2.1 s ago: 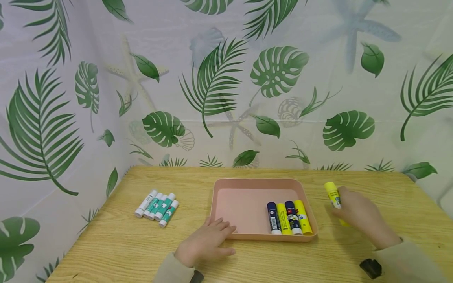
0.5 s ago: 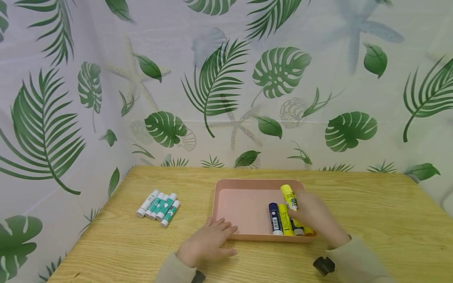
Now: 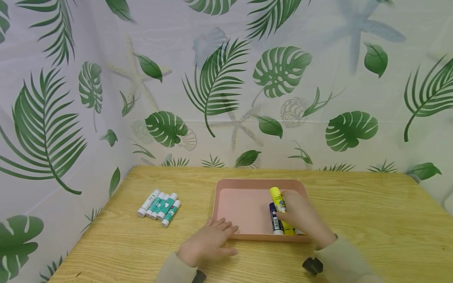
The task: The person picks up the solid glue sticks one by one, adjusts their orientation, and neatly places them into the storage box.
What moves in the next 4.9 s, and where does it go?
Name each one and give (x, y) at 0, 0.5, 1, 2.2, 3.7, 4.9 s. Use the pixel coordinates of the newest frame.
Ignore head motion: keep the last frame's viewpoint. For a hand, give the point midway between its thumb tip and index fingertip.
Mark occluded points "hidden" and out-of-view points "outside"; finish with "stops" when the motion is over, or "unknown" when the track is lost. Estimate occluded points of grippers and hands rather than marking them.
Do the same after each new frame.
yellow glue stick: (281, 207) (271, 209) (269, 213) (267, 217) stops
right hand: (281, 200) (272, 203) (270, 207) (266, 212) (265, 215) (274, 204)

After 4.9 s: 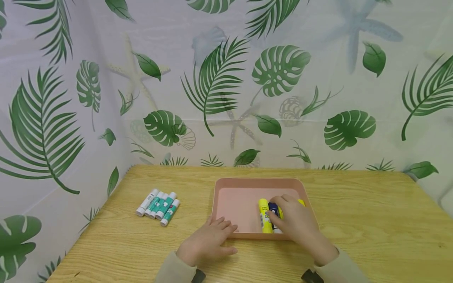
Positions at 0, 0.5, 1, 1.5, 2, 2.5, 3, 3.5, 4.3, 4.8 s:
right hand: (273, 203) (284, 206) (289, 214) (292, 225) (293, 227) unknown

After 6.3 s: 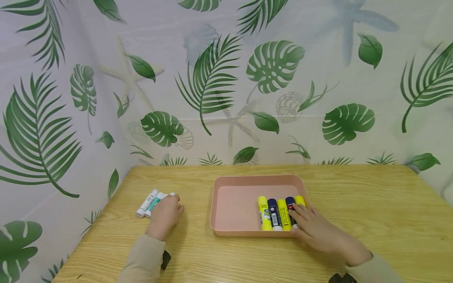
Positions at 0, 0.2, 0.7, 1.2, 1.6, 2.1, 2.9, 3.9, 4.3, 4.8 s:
teal and white glue stick: hidden (169, 213) (170, 213) (172, 213) (173, 214) (175, 214) (181, 207) (197, 198) (208, 196) (221, 199)
left hand: (192, 200) (189, 202) (187, 202) (187, 202) (187, 201) (188, 207) (195, 201) (208, 194) (220, 194) (230, 198)

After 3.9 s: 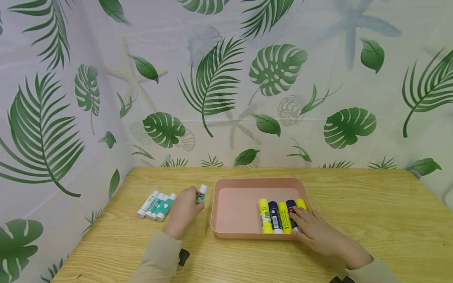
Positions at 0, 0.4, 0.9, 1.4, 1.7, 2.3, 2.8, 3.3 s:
teal and white glue stick: (198, 199) (209, 198) (222, 201) (229, 209) hidden hidden hidden hidden
left hand: (209, 196) (221, 195) (231, 200) (237, 205) (236, 208) stops

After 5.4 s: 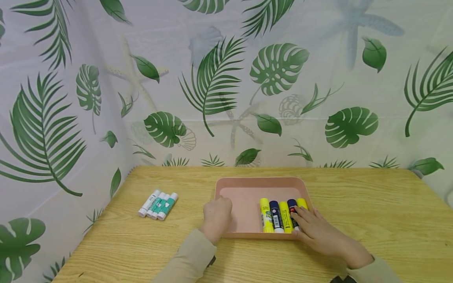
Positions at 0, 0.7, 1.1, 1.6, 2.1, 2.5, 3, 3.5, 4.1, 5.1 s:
left hand: (234, 207) (243, 193) (242, 188) (230, 187) (210, 187) (198, 190) (188, 191) (184, 195) (184, 197) (190, 199)

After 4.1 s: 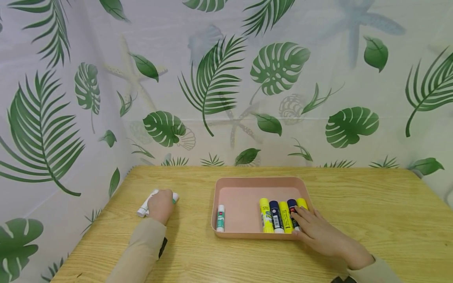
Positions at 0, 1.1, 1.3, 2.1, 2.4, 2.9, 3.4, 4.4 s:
teal and white glue stick: (168, 206) (175, 207) (175, 207) (181, 197) (184, 193) (194, 188) (208, 187) (232, 202)
left hand: (183, 197) (189, 199) (189, 199) (195, 191) (197, 187) (205, 182) (219, 182) (240, 197)

